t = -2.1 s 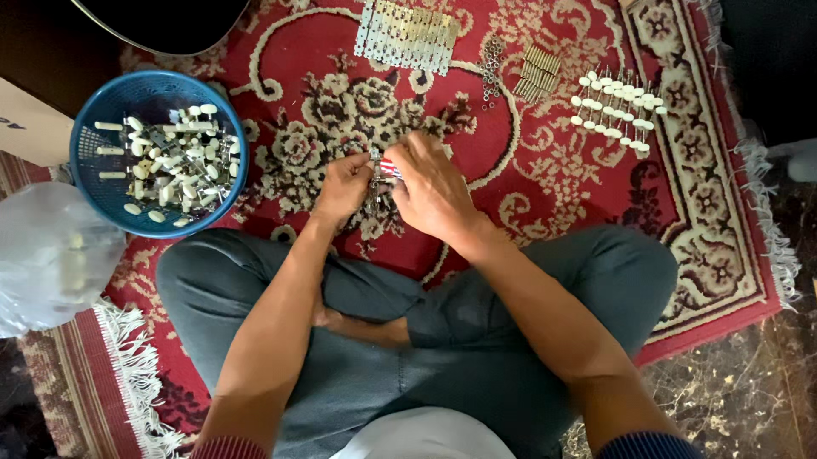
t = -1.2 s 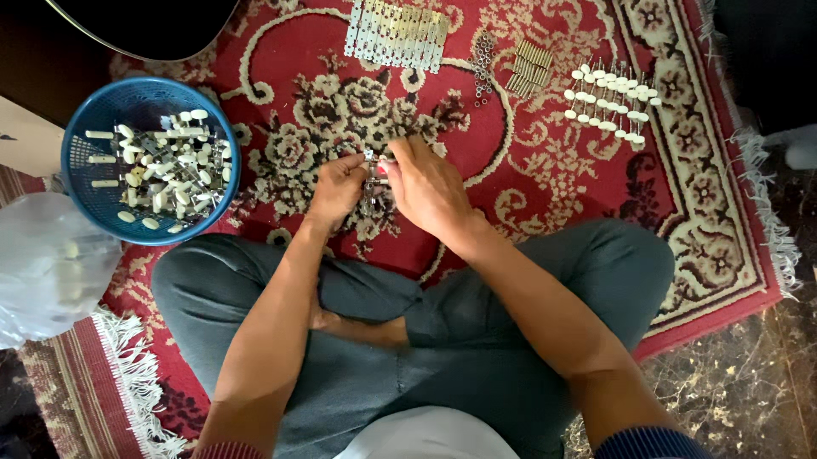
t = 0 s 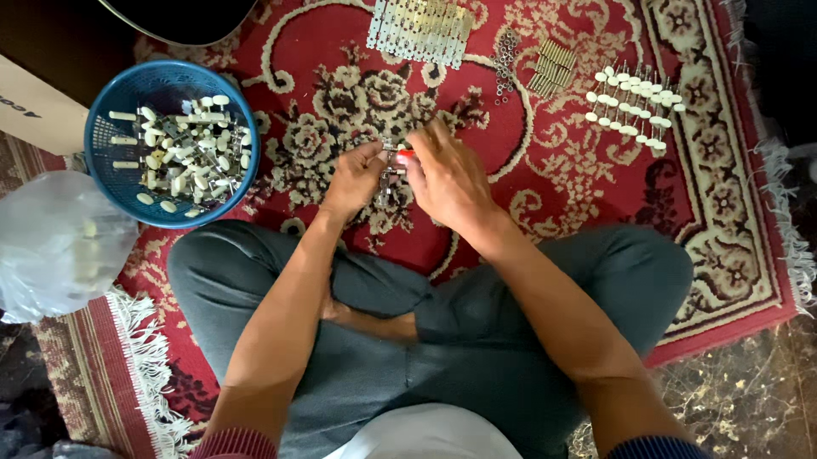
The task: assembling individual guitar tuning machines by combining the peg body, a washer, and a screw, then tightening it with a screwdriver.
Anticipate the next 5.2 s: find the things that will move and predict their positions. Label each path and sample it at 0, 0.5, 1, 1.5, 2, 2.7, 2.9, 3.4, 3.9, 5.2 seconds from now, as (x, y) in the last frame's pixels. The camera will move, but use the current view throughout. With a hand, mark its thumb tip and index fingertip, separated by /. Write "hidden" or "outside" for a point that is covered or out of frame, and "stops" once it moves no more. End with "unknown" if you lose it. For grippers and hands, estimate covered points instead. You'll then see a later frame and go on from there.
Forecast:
flag-patterned screwdriver: (406, 156) (407, 158) (402, 155) (406, 154) (413, 179) (424, 186) stops
metal tuning machine plate assembly: (387, 163) (384, 164) (383, 166) (377, 168) (376, 161) (381, 172) (376, 166) (389, 168) (390, 165) (398, 181)
tuning peg with cream knob: hidden hidden hidden (387, 141) (381, 136) (389, 148) (384, 141) (401, 145) (405, 139) hidden
left hand: (383, 155)/(390, 146) (383, 155)/(387, 146) (380, 150)/(384, 145) (368, 149)/(381, 146) (371, 143)/(383, 136) (384, 150)/(396, 146) (377, 144)/(380, 144) (388, 142)/(400, 141) (397, 135)/(409, 139) (399, 155)/(409, 150)
right hand: (410, 159)/(410, 144) (412, 169)/(409, 147) (420, 172)/(404, 157) (426, 166)/(412, 162) (419, 186)/(424, 174) (430, 149)/(422, 141) (518, 99)/(507, 98) (558, 104)/(555, 99) (517, 57)/(508, 53) (403, 166)/(402, 160)

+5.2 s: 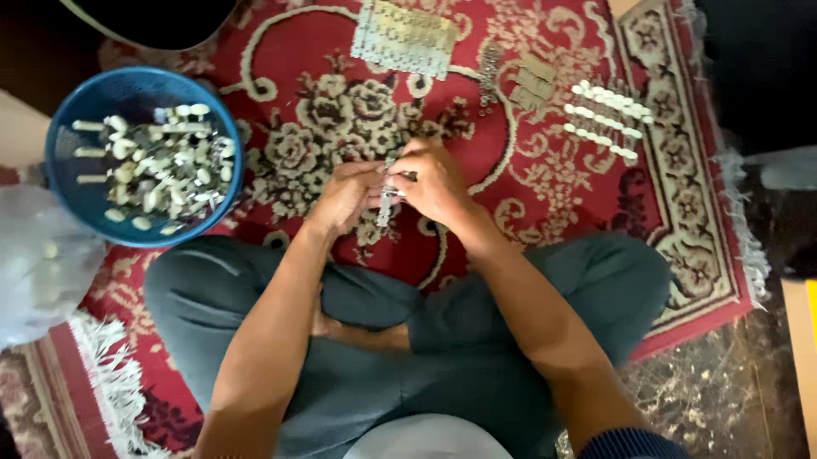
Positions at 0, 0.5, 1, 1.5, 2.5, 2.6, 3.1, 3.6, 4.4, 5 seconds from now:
metal tuning machine plate assembly: (387, 195) (385, 199) (384, 192) (384, 189) (381, 182) (381, 184) (378, 183) (373, 176) (369, 178) (388, 168)
tuning peg with cream knob: hidden hidden (401, 170) (399, 168) (394, 156) (395, 158) (433, 148) hidden hidden (456, 151)
left hand: (388, 169)/(397, 163) (382, 173)/(391, 173) (383, 165)/(396, 167) (381, 163)/(393, 163) (390, 164)/(389, 151) (391, 165)/(395, 154) (381, 171)/(382, 159) (374, 159)/(379, 162) (370, 159)/(374, 164) (393, 183)/(398, 144)
right hand: (391, 179)/(391, 173) (391, 185)/(395, 179) (472, 114)/(476, 114) (483, 123)/(488, 121) (395, 161)/(389, 154) (397, 162)/(389, 156) (433, 147)/(431, 144) (640, 131)/(638, 135) (580, 129)/(592, 126) (461, 158)/(454, 143)

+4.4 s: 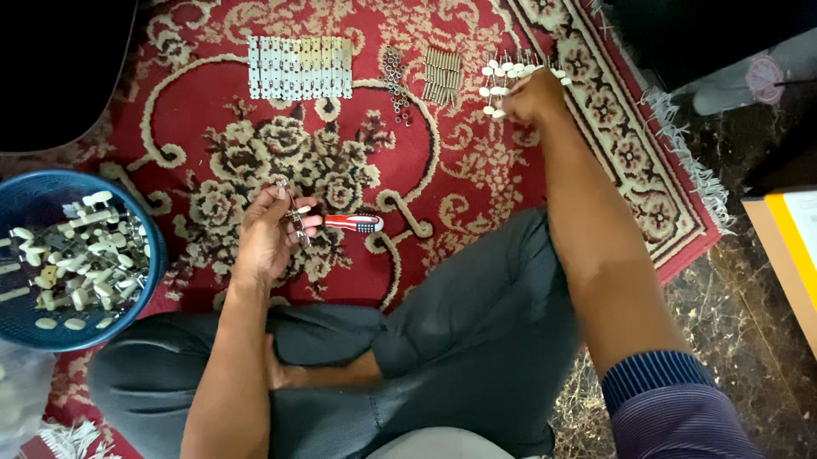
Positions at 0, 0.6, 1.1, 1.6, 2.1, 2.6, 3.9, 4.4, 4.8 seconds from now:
flag-patterned screwdriver: (349, 222) (349, 222) (349, 222) (349, 222) (349, 222) (338, 220) (311, 208) (309, 215) (317, 221)
metal tuning machine plate assembly: (292, 213) (303, 199) (307, 197) (299, 195) (277, 189) (267, 187) (271, 186) (273, 192) (278, 193)
tuning peg with cream knob: hidden (357, 169) (316, 197) (304, 192) (289, 180) (277, 175) (284, 178) (287, 183) (292, 184)
left hand: (288, 194)/(293, 197) (311, 213)/(306, 174) (310, 210)/(314, 185) (306, 201)/(310, 187) (288, 201)/(292, 185) (281, 200)/(279, 177) (282, 195)/(283, 185) (281, 200)/(285, 183) (278, 206)/(281, 188)
right hand: (497, 107)/(508, 101) (363, 174)/(352, 161) (318, 194)/(309, 191) (313, 205)/(308, 197) (330, 182)/(325, 172) (349, 235)/(352, 214) (311, 216)/(309, 207) (311, 213)/(305, 218) (314, 213)/(310, 218)

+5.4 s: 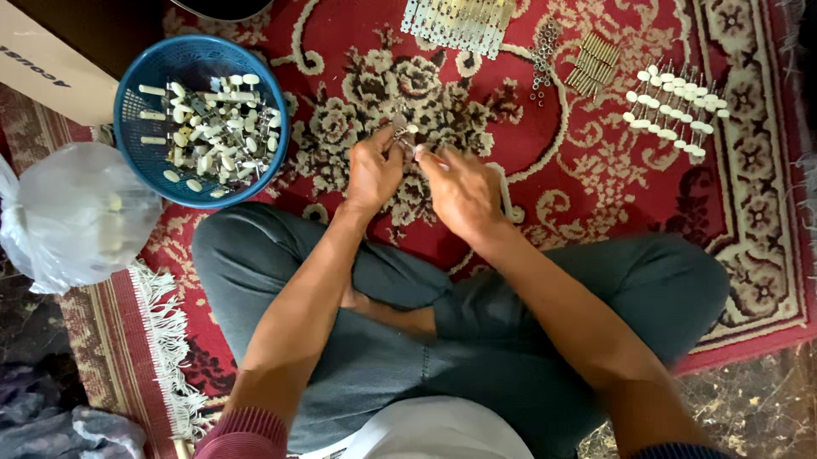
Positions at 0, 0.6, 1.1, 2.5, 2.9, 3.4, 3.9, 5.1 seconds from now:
left hand: (400, 146)/(406, 129) (399, 148)/(408, 144) (404, 153)/(404, 158) (411, 151)/(418, 157) (408, 156)/(415, 160) (407, 154)/(406, 165) (407, 149)/(406, 160) (402, 151)/(411, 159)
right hand: (432, 164)/(417, 154) (419, 157)/(442, 129) (444, 143)/(459, 135) (438, 162)/(434, 133) (430, 155)/(442, 127) (438, 154)/(436, 144) (423, 157)/(428, 129) (430, 153)/(444, 134)

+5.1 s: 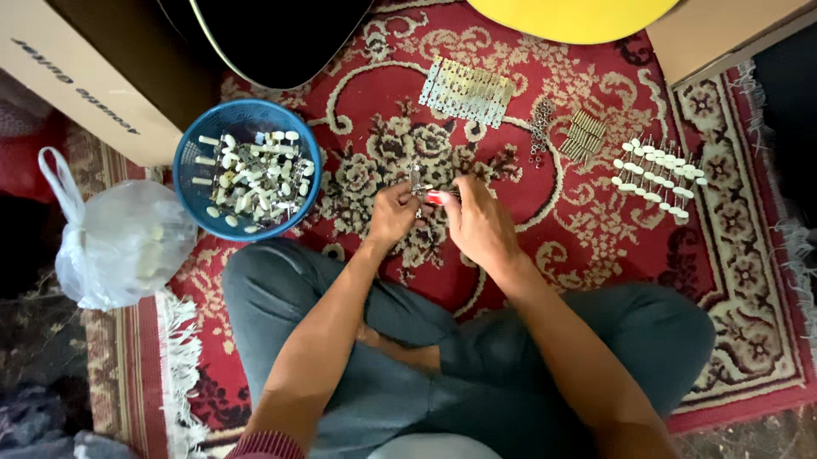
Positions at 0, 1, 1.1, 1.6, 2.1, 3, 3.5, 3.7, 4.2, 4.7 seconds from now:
flag-patterned screwdriver: (435, 198) (421, 237) (416, 241) (407, 254) (399, 249) (414, 239) (412, 243) stops
metal tuning machine plate assembly: (416, 189) (405, 205) (403, 206) (394, 206) (390, 201) (396, 210) (393, 209) (393, 214) stops
left hand: (417, 199)/(425, 206) (405, 223)/(413, 222) (403, 225)/(408, 225) (401, 221)/(406, 216) (398, 217)/(401, 207) (402, 226)/(407, 227) (395, 223)/(398, 222) (402, 231)/(400, 238) (400, 240)/(404, 248) (395, 228)/(394, 237)
right hand: (443, 201)/(455, 186) (418, 236)/(431, 220) (419, 237)/(428, 225) (416, 250)/(418, 233) (405, 248)/(409, 233) (422, 237)/(420, 226) (425, 249)/(414, 247) (426, 247)/(409, 241) (414, 239)/(419, 224) (419, 243)/(413, 230)

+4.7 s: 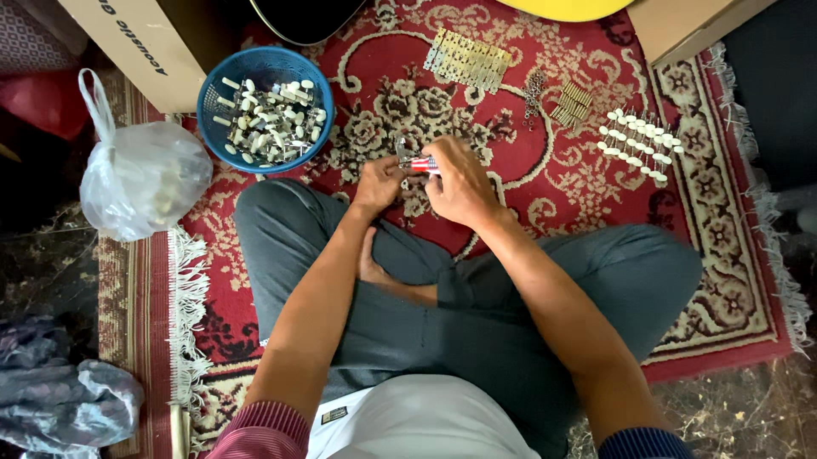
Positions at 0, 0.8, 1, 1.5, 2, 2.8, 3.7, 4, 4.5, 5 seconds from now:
flag-patterned screwdriver: (423, 163) (423, 164) (425, 163) (432, 159) (448, 170) (462, 188) stops
left hand: (403, 169)/(401, 177) (406, 169)/(406, 178) (403, 163)/(411, 171) (399, 149)/(410, 160) (402, 158)/(411, 163) (409, 167)/(418, 173) (404, 165)/(410, 177) (397, 157)/(408, 162) (404, 145)/(414, 149) (407, 141)/(419, 146)
right hand: (427, 168)/(422, 154) (430, 172)/(423, 163) (435, 172)/(426, 163) (443, 169)/(430, 161) (453, 173)/(460, 167) (416, 173)/(414, 166) (417, 169)/(417, 172) (454, 138)/(455, 138) (502, 115)/(504, 117) (517, 105)/(519, 109)

